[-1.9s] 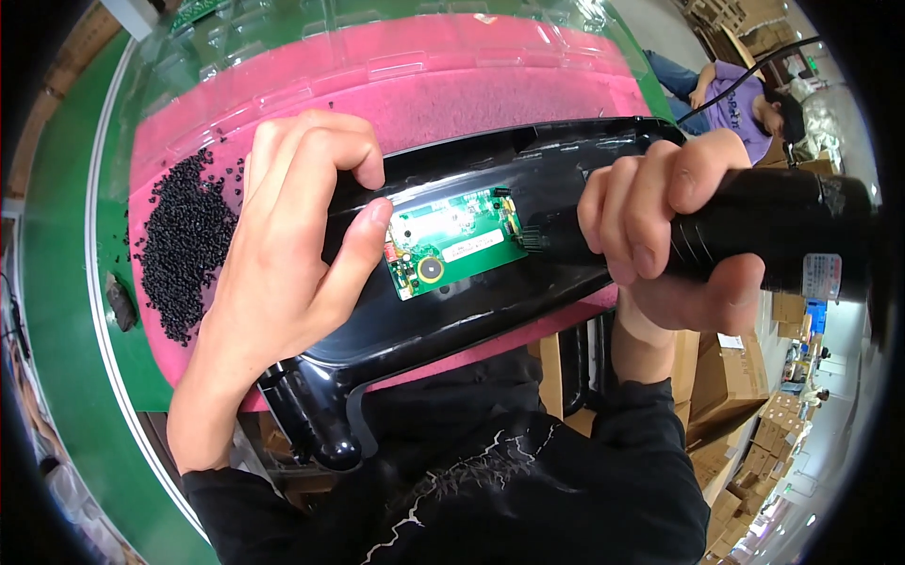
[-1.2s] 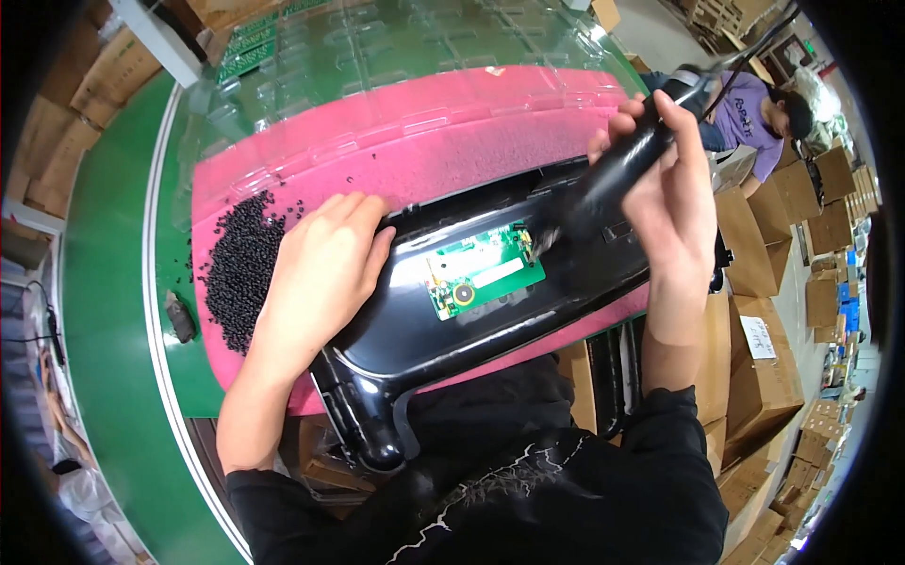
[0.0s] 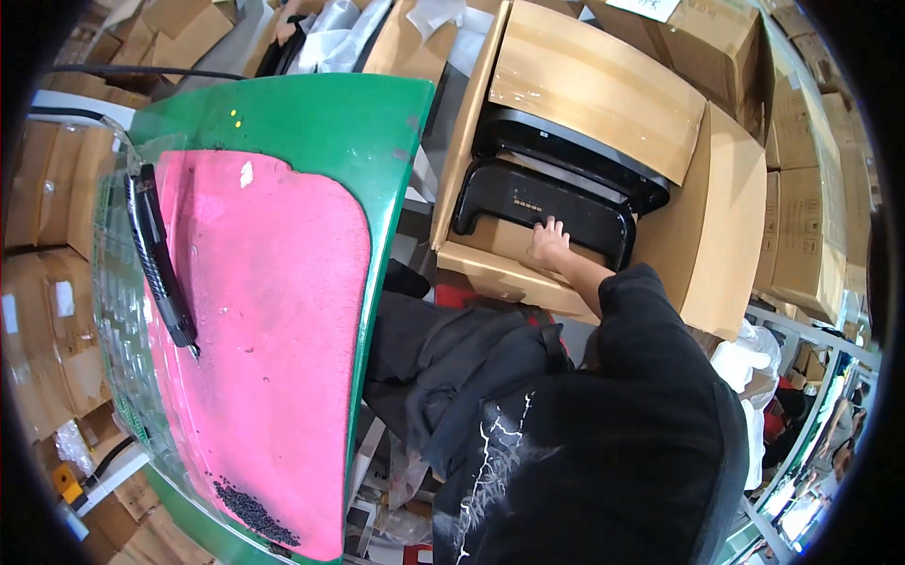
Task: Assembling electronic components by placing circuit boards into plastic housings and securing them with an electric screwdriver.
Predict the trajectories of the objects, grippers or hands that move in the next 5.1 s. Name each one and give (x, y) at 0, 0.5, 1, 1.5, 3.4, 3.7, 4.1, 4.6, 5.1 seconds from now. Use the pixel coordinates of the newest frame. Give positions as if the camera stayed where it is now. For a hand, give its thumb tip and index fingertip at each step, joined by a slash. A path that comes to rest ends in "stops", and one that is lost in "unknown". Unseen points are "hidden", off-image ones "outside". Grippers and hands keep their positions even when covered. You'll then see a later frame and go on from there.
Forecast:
black plastic housing: (544, 206) (552, 221) (562, 165) (431, 256) (314, 375) stops
green circuit board: hidden hidden hidden hidden (216, 503) (256, 485) (250, 446) (253, 447) (243, 477)
left hand: outside outside (188, 536)/(169, 514) (221, 453)/(207, 438) (265, 484)/(200, 473) (309, 492)/(249, 462) (303, 465)/(249, 442) (303, 467)/(247, 442) (273, 469)/(228, 456)
right hand: (534, 248)/(538, 227) (554, 256)/(554, 249) (604, 190)/(566, 149) (520, 279)/(439, 294) (211, 435)/(196, 423) (321, 454)/(246, 418) (295, 397)/(238, 386) (298, 393)/(242, 387) (280, 374)/(206, 358)

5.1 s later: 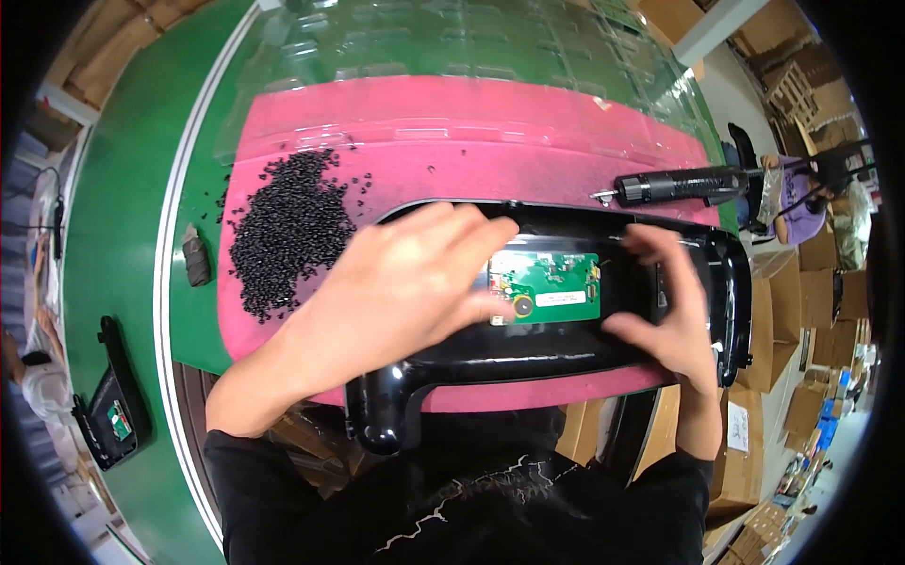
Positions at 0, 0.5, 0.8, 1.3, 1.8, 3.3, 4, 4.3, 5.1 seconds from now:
black electric screwdriver: (679, 185) (678, 170) (664, 129) (708, 286) (643, 289) (686, 232) (666, 266) (646, 273) (631, 203)
left hand: (498, 311)/(507, 230) (359, 180)/(366, 166) (357, 170)/(355, 159) (476, 277)/(488, 258) (450, 265)/(463, 250) (454, 307)/(446, 288) (462, 297)/(460, 276) (467, 284)/(460, 261) (440, 227)/(428, 222)
right hand: (620, 312)/(642, 228) (733, 146)/(736, 132) (692, 99)/(669, 84) (850, 370)/(819, 244) (798, 397)/(759, 238) (717, 248)/(625, 171) (806, 321)/(716, 191) (813, 413)/(749, 208) (605, 216)/(520, 147)

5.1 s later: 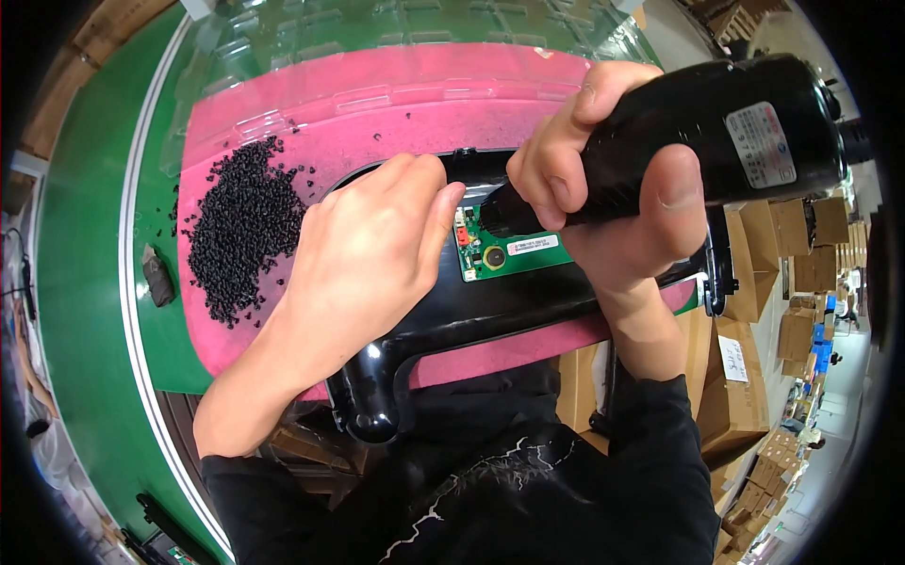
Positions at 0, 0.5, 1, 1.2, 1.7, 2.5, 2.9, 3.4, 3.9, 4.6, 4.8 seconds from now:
black electric screwdriver: (665, 148) (656, 130) (665, 155) (681, 189) (693, 233) (685, 273) (677, 236) (671, 241) (657, 221) (701, 252) (718, 257)
left hand: (445, 199)/(429, 195) (453, 215)/(446, 206) (462, 199)/(440, 207) (471, 228)/(473, 213) (487, 261)/(479, 235) (475, 268)/(473, 245) (453, 224)/(449, 210) (459, 207)/(441, 210) (466, 228)/(448, 218) (477, 262)/(479, 241) (485, 273)/(503, 236)
right hand: (710, 163)/(561, 90) (668, 151)/(526, 88) (727, 126)/(608, 81) (818, 189)/(746, 115) (846, 273)/(801, 183) (823, 376)/(794, 210) (732, 323)/(599, 176) (735, 398)/(632, 200) (672, 315)/(554, 181) (841, 353)/(802, 207) (826, 367)/(795, 234)

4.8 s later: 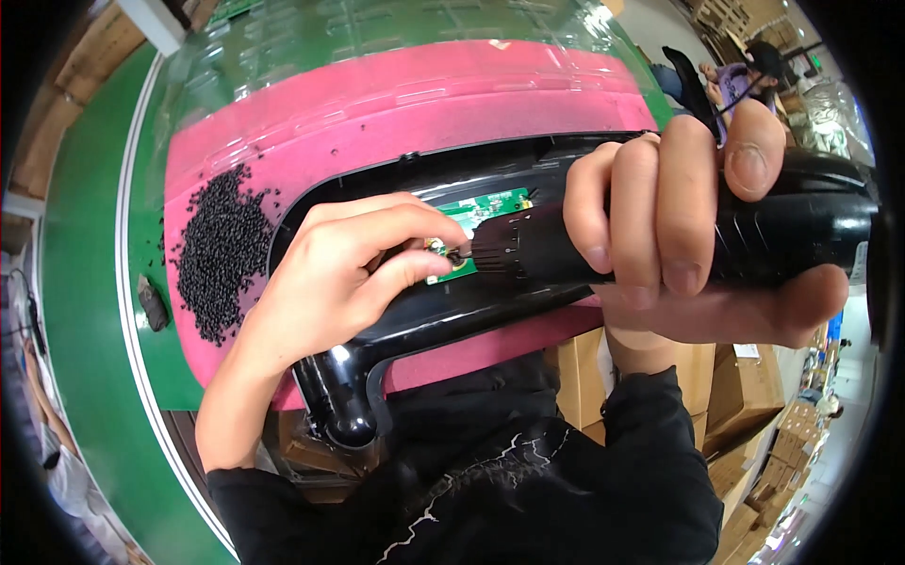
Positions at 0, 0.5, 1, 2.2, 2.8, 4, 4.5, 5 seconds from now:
black electric screwdriver: (672, 229) (691, 172) (670, 141) (577, 90) stops
black plastic housing: (481, 275) (481, 275) (495, 264) (533, 209) hidden (78, 393) stops
green circuit board: (474, 230) (474, 230) (474, 230) (405, 243) hidden (82, 409) stops
black plastic housing: hidden hidden hidden (689, 361) (642, 354) (607, 305) (498, 235) (498, 238)
left hand: (440, 272)/(453, 234) (418, 298)/(437, 214) (416, 249)/(422, 186) (268, 231)/(274, 203) (42, 301)/(40, 285) (514, 262)/(519, 155) (378, 175)/(371, 165) (395, 176)/(380, 167)
right hand: (815, 345)/(742, 184) (731, 188)/(618, 126) (727, 127)/(624, 100) outside (616, 328)/(632, 318) (628, 238)/(660, 226) outside outside

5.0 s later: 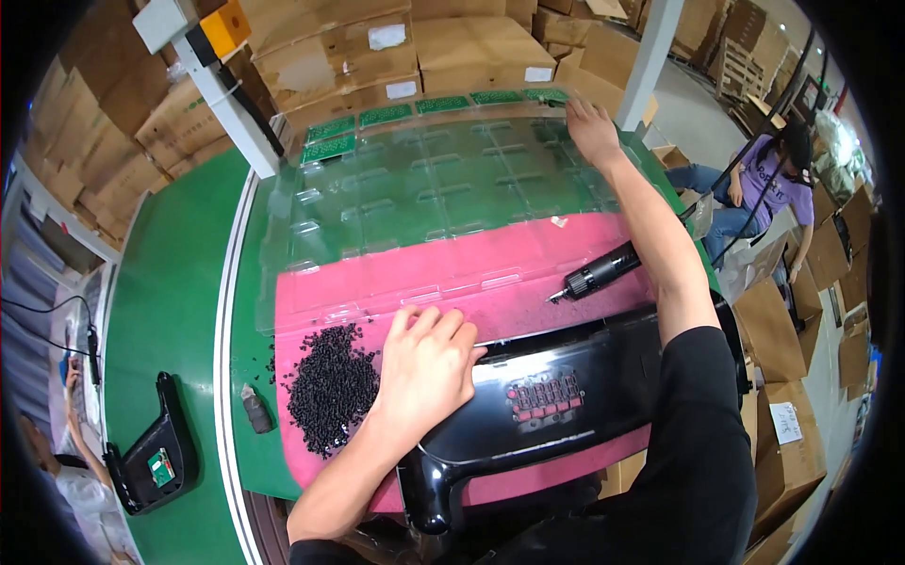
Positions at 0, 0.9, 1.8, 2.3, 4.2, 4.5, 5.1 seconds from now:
black electric screwdriver: (608, 267) (608, 267) (608, 267) (608, 267) (612, 253) (578, 226) (613, 362)
black plastic housing: (552, 398) (525, 398) stops
green circuit board: (554, 103) (542, 379) (525, 396) (521, 394) (503, 382) stops
left hand: (475, 353)/(464, 346) (496, 404)/(504, 341) (486, 437)/(487, 381) (482, 435)/(482, 378) (364, 351)/(364, 337) (362, 342)/(363, 337) (468, 379)/(465, 368)
right hand: (577, 126)/(571, 111) (608, 352)/(607, 334) (569, 408)/(562, 355) (564, 406)/(556, 356) (653, 240)/(652, 209) (572, 216)/(562, 195) (727, 388)/(652, 289)

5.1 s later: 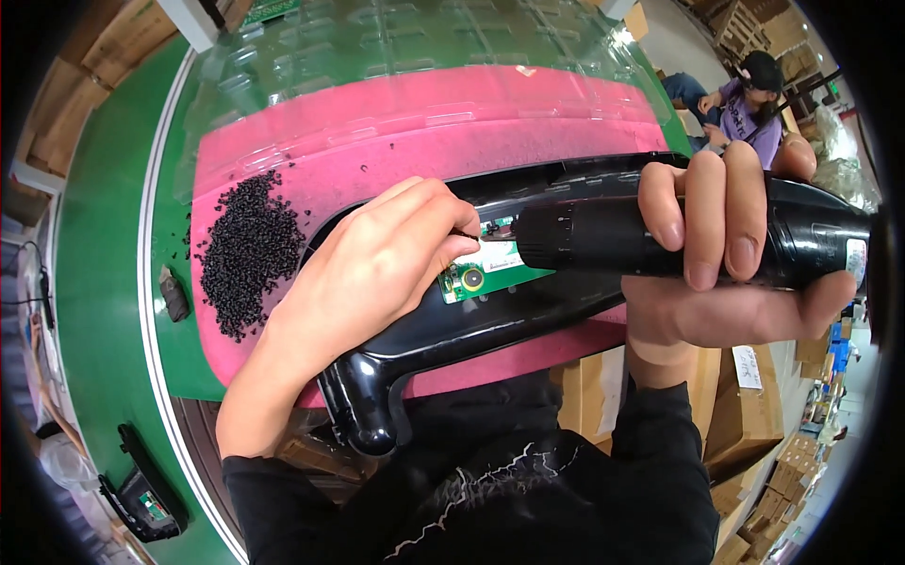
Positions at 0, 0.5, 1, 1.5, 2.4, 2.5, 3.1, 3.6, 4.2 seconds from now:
black electric screwdriver: (686, 236) (664, 232) (688, 175) (676, 170) (679, 238) (687, 199) (667, 151) (662, 235) (673, 241)
left hand: (462, 243)/(460, 226) (468, 248)/(470, 226) (468, 253)/(464, 238) (458, 270)/(453, 256) (478, 268)/(470, 259) (472, 254)/(465, 245) (450, 260)/(446, 253) (487, 267)/(471, 249) (487, 290)/(489, 236)
right hand: (853, 301)/(799, 130) (815, 313)/(742, 103) (785, 195)/(657, 120) (765, 177)/(646, 120) (821, 322)/(764, 187) (809, 272)/(712, 147) (717, 144)/(613, 114) (815, 257)/(745, 181) (813, 301)/(751, 190)

